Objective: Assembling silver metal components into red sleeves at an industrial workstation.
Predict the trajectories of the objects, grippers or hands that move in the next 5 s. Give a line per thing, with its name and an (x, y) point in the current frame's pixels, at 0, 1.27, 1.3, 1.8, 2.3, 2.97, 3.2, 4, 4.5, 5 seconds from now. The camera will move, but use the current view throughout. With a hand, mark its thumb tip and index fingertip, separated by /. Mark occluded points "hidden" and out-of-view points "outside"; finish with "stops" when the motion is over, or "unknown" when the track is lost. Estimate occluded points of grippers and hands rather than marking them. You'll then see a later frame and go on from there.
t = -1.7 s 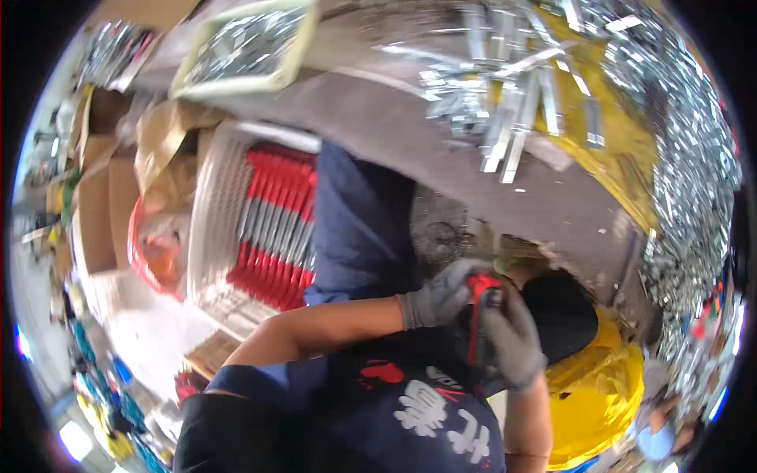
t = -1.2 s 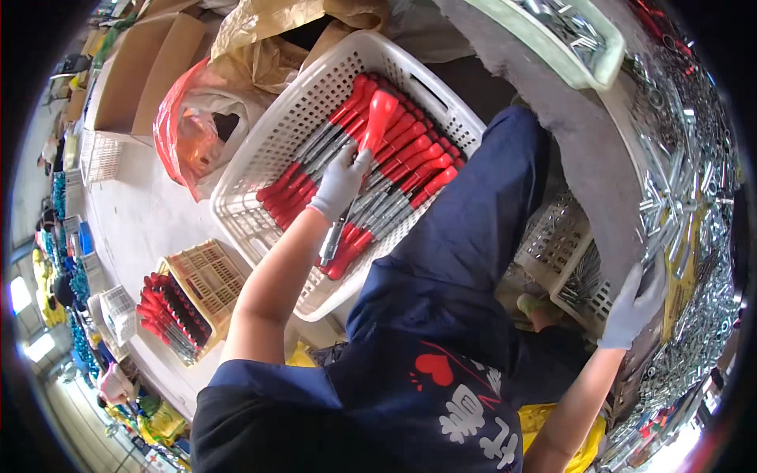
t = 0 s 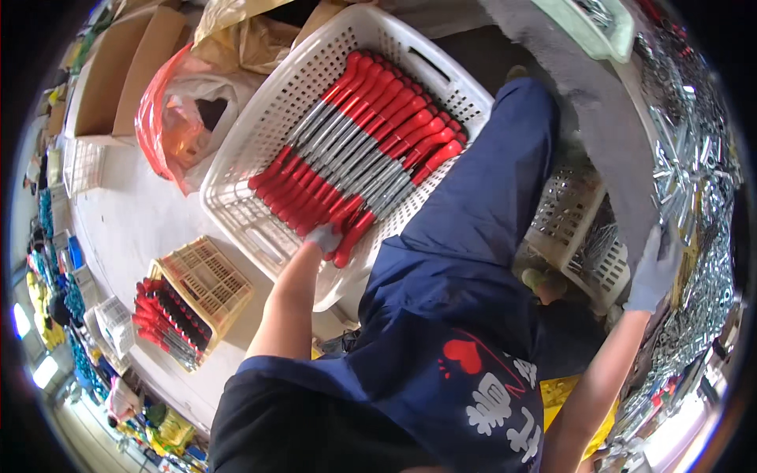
silver barrel with thin rod: hidden (668, 265) (670, 274) (658, 316) (619, 352) (616, 308) (635, 306) (675, 255) (643, 290) (634, 298)
short silver collar: hidden hidden hidden (698, 223) (600, 317) (617, 306) (640, 280) (679, 252) (670, 257) (643, 254)
left hand: (340, 233)/(333, 228) (666, 216)/(672, 205) (681, 225)/(686, 216) (698, 230)/(698, 214) (590, 321)/(609, 308) (628, 316)/(605, 312) (652, 252)/(639, 281) (683, 276)/(679, 263) (679, 278)/(672, 266) (652, 216)/(664, 239)
right hand: (657, 227)/(669, 217) (668, 302)/(660, 280) (666, 314)/(660, 287) (658, 337)/(664, 323) (615, 341)/(631, 320) (694, 283)/(695, 280) (694, 248)/(698, 249) (660, 282)/(682, 268) (692, 312)/(688, 278) (619, 316)/(625, 299)

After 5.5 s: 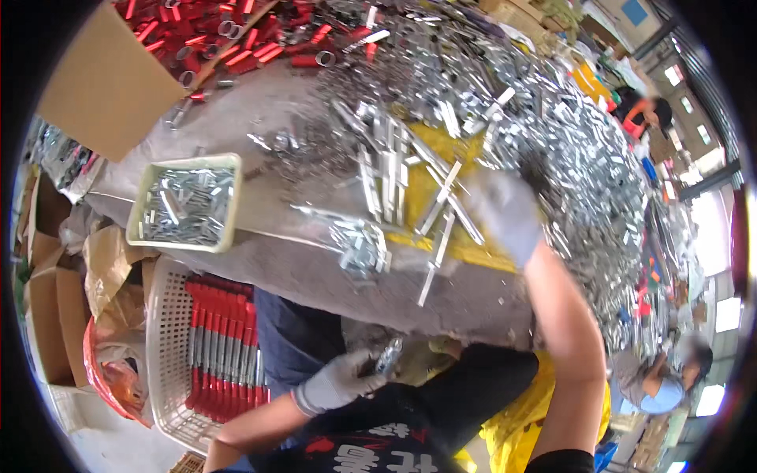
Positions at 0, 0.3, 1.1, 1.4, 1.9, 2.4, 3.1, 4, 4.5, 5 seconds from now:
silver barrel with thin rod: (388, 357) (403, 363) (426, 406) (417, 417) hidden hidden hidden hidden hidden hidden
long silver outer tube: hidden hidden (487, 379) (466, 391) (412, 403) (394, 410) (396, 422) (374, 344) (369, 345) (365, 346)
handful of red sleeves: hidden hidden hidden hidden hidden hidden hidden (262, 38) (230, 39) (254, 82)
left hand: (391, 381)/(395, 367) (401, 387)/(404, 376) (420, 427)/(422, 415) (413, 433)/(416, 423) (412, 400)/(422, 378) (400, 385)/(407, 381) (404, 390)/(412, 384) (372, 355)/(384, 350) (366, 348)/(377, 338) (364, 345)/(375, 337)
right hand: (475, 194)/(474, 186) (457, 105)/(474, 110) (509, 370)/(504, 357) (489, 381)/(484, 371) (396, 413)/(411, 398) (409, 252)/(407, 247) (403, 412)/(403, 407) (310, 90)/(309, 68) (242, 30)/(257, 23) (233, 68)/(243, 54)

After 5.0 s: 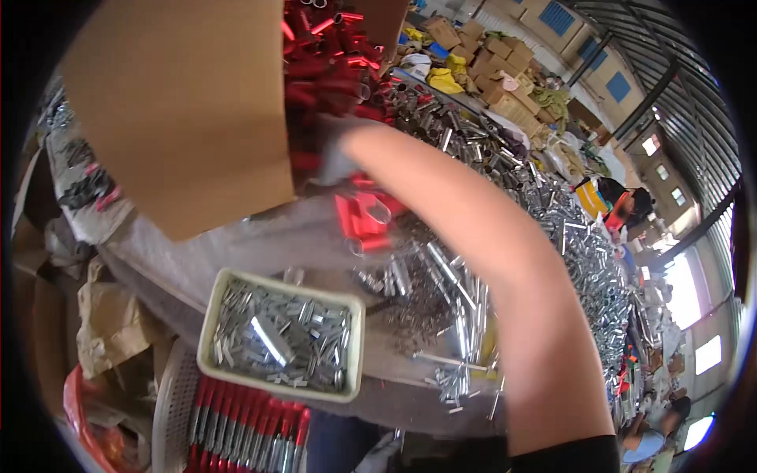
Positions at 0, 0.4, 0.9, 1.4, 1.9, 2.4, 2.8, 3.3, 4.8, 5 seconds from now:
long silver outer tube: (401, 445) (397, 445) outside outside outside (468, 466) outside outside hidden hidden
red sleeve with white lettering: hidden (514, 252) (575, 389) (538, 455) outside (488, 446) (481, 470) outside outside (488, 472)
handful of red sleeves: (364, 215) (398, 240) stops
dark coil spring: (542, 392) (542, 392) (542, 392) (542, 392) (542, 392) (543, 391) (524, 460) hidden outside (501, 456)
left hand: (396, 443)/(403, 435) (396, 442)/(404, 437) (414, 470)/(418, 467) outside/(466, 471) outside (481, 469)/(478, 449) outside/(476, 471) outside outside outside
right hand: (311, 168)/(315, 149) (510, 269)/(509, 241) (592, 376)/(561, 380) (524, 469)/(539, 450) outside (535, 407)/(544, 395) (539, 459)/(537, 454) outside outside/(510, 468) (512, 459)/(493, 443)

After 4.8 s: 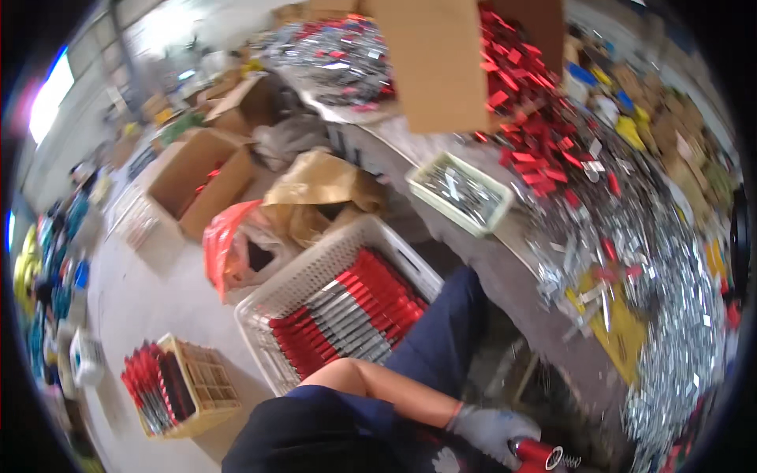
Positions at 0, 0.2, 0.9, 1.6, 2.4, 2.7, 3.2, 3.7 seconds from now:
long silver outer tube: hidden hidden (447, 395) (444, 423) (472, 350) (479, 352) (462, 391) (563, 315)
red sleeve with white lettering: (538, 455) (533, 395) (469, 409) (475, 436) (496, 400) (501, 399) (480, 415) (578, 364)
dark coil spring: (569, 461) (553, 384) (513, 415) hidden hidden hidden hidden hidden
red pistol-grip handle: hidden (542, 413) (540, 441) (569, 437) (505, 440) (515, 438) (507, 448) (577, 411)
left hand: (515, 465)/(532, 445) (530, 418)/(530, 397) (457, 410)/(458, 395) (439, 452)/(435, 444) (486, 372)/(492, 368) (481, 376)/(494, 369) (461, 401)/(475, 397) (557, 297)/(556, 261)
right hand: (531, 463)/(545, 441) (557, 410)/(549, 389) (527, 457)/(535, 424) (530, 444)/(531, 442) (505, 434)/(495, 426) (505, 437)/(507, 427) (498, 447)/(510, 429) (561, 412)/(574, 384)

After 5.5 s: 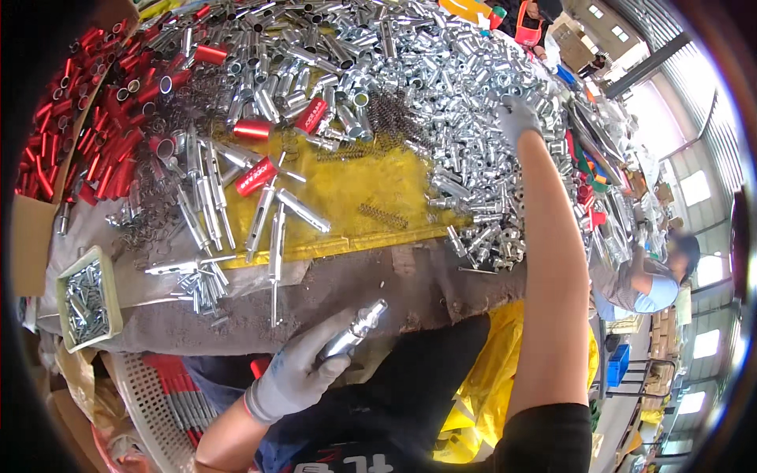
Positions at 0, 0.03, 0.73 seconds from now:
long silver outer tube: (343, 341) (336, 339) (301, 446)
red pistol-grip handle: (258, 368) (254, 371) (224, 469)
left hand: (344, 362)/(336, 318) (344, 361)/(336, 316) (311, 461)/(306, 421)
right hand: (485, 103)/(489, 99) (485, 105)/(490, 102) (363, 435)/(343, 418)

